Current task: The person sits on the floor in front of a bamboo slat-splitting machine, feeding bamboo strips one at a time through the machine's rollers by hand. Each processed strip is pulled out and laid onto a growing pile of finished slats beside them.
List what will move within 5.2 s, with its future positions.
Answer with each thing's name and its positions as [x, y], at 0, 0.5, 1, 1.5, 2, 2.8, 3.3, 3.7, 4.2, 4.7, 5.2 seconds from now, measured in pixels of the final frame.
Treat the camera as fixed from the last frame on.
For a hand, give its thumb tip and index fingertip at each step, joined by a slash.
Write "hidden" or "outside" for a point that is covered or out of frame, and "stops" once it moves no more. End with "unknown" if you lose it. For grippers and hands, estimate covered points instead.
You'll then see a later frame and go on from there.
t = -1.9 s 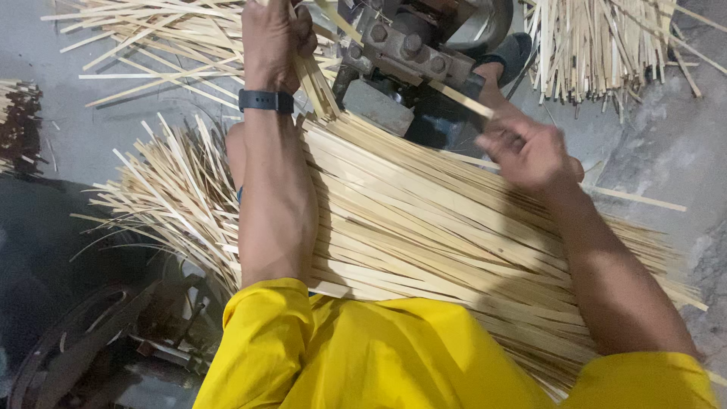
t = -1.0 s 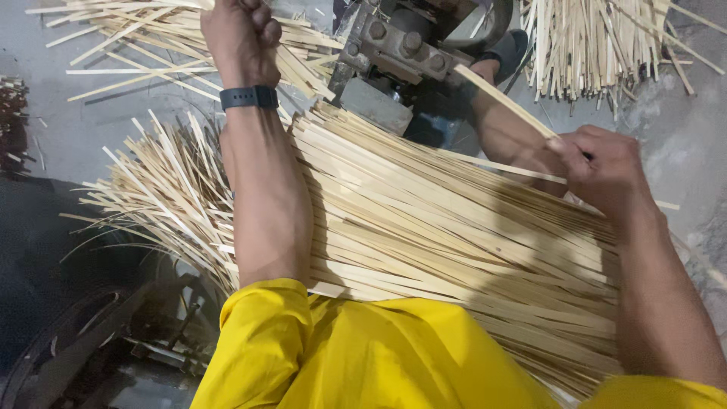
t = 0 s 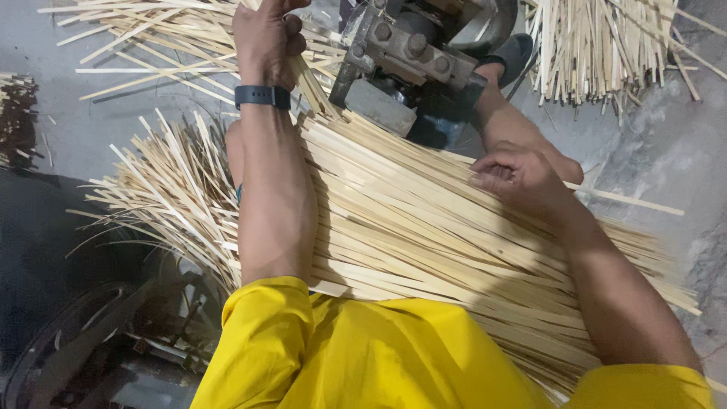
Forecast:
bamboo strip: hidden [579, 158] [509, 122] [324, 19] [306, 17] hidden hidden hidden hidden hidden hidden
bamboo strip: hidden hidden hidden hidden [558, 158] [501, 120] hidden hidden hidden hidden hidden
bamboo strip: [579, 189] [579, 189] [579, 189] [579, 189] [579, 189] [579, 189] [549, 179] [546, 156] [527, 132] [507, 118] hidden
right hand: [472, 181]/[473, 173] [557, 158]/[557, 152] [473, 113]/[475, 102] [478, 169]/[480, 158] [552, 155]/[548, 161] [510, 128]/[508, 124] [505, 176]/[509, 162] [613, 171]/[618, 172] [631, 176]/[639, 181] [465, 183]/[471, 165] [510, 175]/[511, 180]

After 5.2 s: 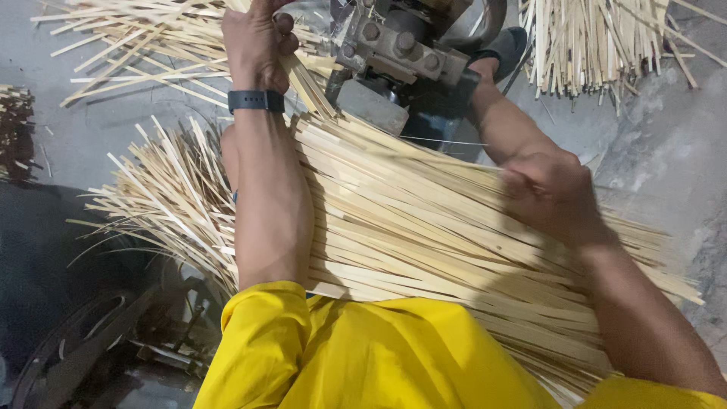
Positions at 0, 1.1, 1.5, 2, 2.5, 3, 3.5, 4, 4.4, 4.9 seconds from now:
bamboo strip: hidden hidden [575, 146] [476, 104] hidden hidden hidden hidden hidden hidden
bamboo strip: hidden hidden hidden hidden hidden [570, 152] [555, 141] hidden hidden hidden
bamboo strip: hidden hidden hidden hidden hidden hidden hidden [513, 164] [570, 148] [472, 89]
right hand: [507, 170]/[508, 175] [464, 170]/[470, 169] [532, 124]/[542, 125] [486, 113]/[486, 107] [482, 171]/[483, 171] [569, 146]/[570, 149] [485, 141]/[485, 120] [506, 159]/[507, 163] [491, 114]/[486, 112] [448, 176]/[455, 170]

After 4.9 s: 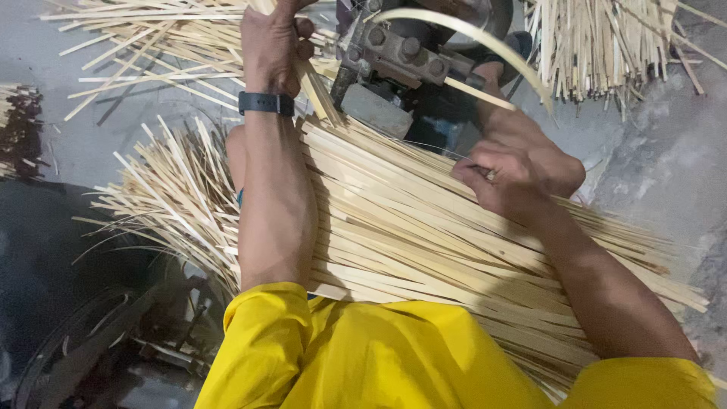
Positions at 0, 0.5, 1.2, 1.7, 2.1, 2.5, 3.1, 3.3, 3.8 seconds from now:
bamboo strip: hidden [530, 162] [520, 128] hidden hidden hidden hidden hidden hidden
bamboo strip: hidden hidden hidden hidden [486, 183] [541, 169] [569, 142] [513, 112] hidden
right hand: [451, 179]/[459, 173] [523, 164]/[520, 160] [457, 163]/[460, 148] [468, 181]/[472, 162] [481, 194]/[479, 179] [538, 163]/[536, 165] [478, 147]/[481, 131] [463, 169]/[468, 166] [497, 172]/[492, 164]

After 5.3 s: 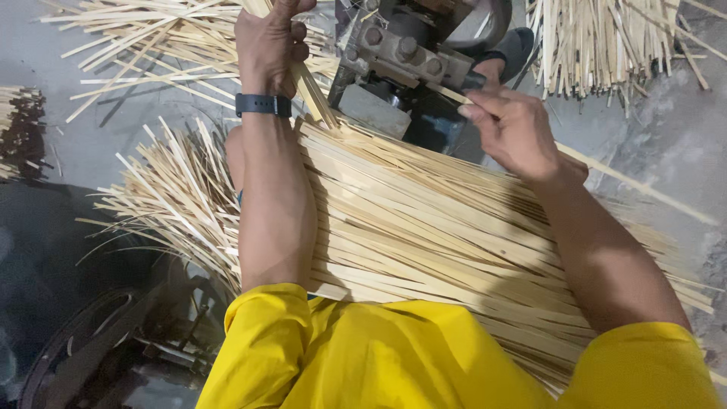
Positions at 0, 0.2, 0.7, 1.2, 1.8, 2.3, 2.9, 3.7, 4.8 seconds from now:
bamboo strip: [562, 150] [507, 121] hidden hidden hidden hidden hidden hidden hidden
bamboo strip: hidden hidden hidden [511, 191] [511, 204] [573, 134] [585, 154] hidden hidden
right hand: [470, 109]/[470, 100] [496, 121]/[502, 110] [482, 181]/[484, 174] [498, 212]/[497, 201] [518, 219]/[504, 204] [547, 121]/[540, 117] [500, 123]/[501, 108] [493, 182]/[497, 179] [500, 124]/[497, 108]

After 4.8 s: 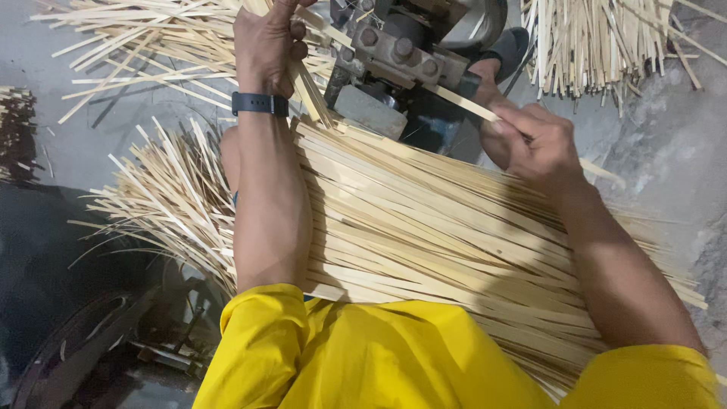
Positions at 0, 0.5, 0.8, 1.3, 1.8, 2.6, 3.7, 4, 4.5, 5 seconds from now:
handful of thin bamboo slats: [299, 76] [297, 76] [288, 70] [277, 62] [282, 65] [292, 74] [308, 73] [302, 73] [294, 72] [286, 69]
bamboo strip: [471, 107] [317, 26] [304, 32] hidden hidden hidden hidden hidden hidden hidden
bamboo strip: hidden hidden [534, 171] [569, 151] [546, 157] hidden hidden hidden hidden hidden
bamboo strip: hidden hidden hidden hidden hidden hidden [520, 167] [584, 157] [567, 156] [565, 162]
left hand: outside outside/[287, 5] outside outside/[248, 2] outside/[249, 17] outside/[260, 8] outside/[277, 7] outside outside outside
right hand: [497, 124]/[493, 108] [471, 180]/[473, 170] [519, 159]/[519, 159] [497, 110]/[496, 106] [470, 130]/[469, 114] [569, 146]/[568, 144] [514, 159]/[515, 161] [564, 140]/[565, 144] [514, 130]/[520, 140] [511, 134]/[516, 136]

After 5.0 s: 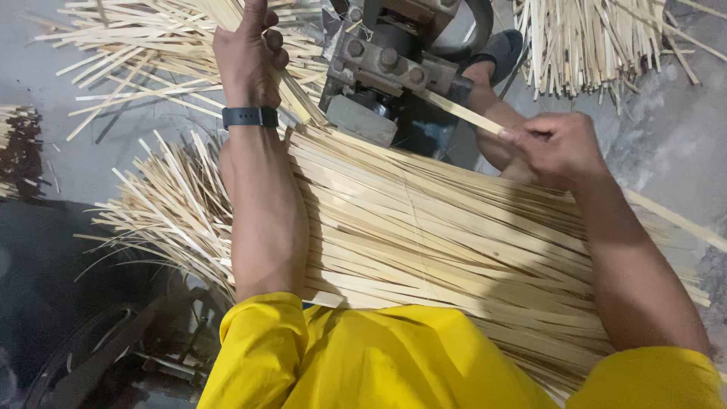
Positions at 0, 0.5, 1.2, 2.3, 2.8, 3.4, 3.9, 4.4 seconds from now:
handful of thin bamboo slats: [282, 80] [284, 83] [287, 85] [324, 42] [215, 79] hidden hidden hidden
bamboo strip: [562, 161] [533, 160] [481, 109] hidden hidden hidden hidden hidden
sheaf of thin bamboo slats: [182, 216] [182, 216] [182, 216] [182, 216] [182, 216] [182, 216] [205, 239] [206, 230]
left hand: outside/[257, 9] outside/[255, 11] outside/[264, 11] outside outside [271, 267]/[254, 281] [265, 215]/[248, 192] [284, 209]/[282, 200]
right hand: [507, 135]/[513, 136] [525, 155]/[523, 157] [475, 169]/[479, 156] [488, 144]/[489, 136] [511, 111]/[506, 116] [498, 120]/[496, 122] [498, 141]/[491, 128] [527, 164]/[519, 151]

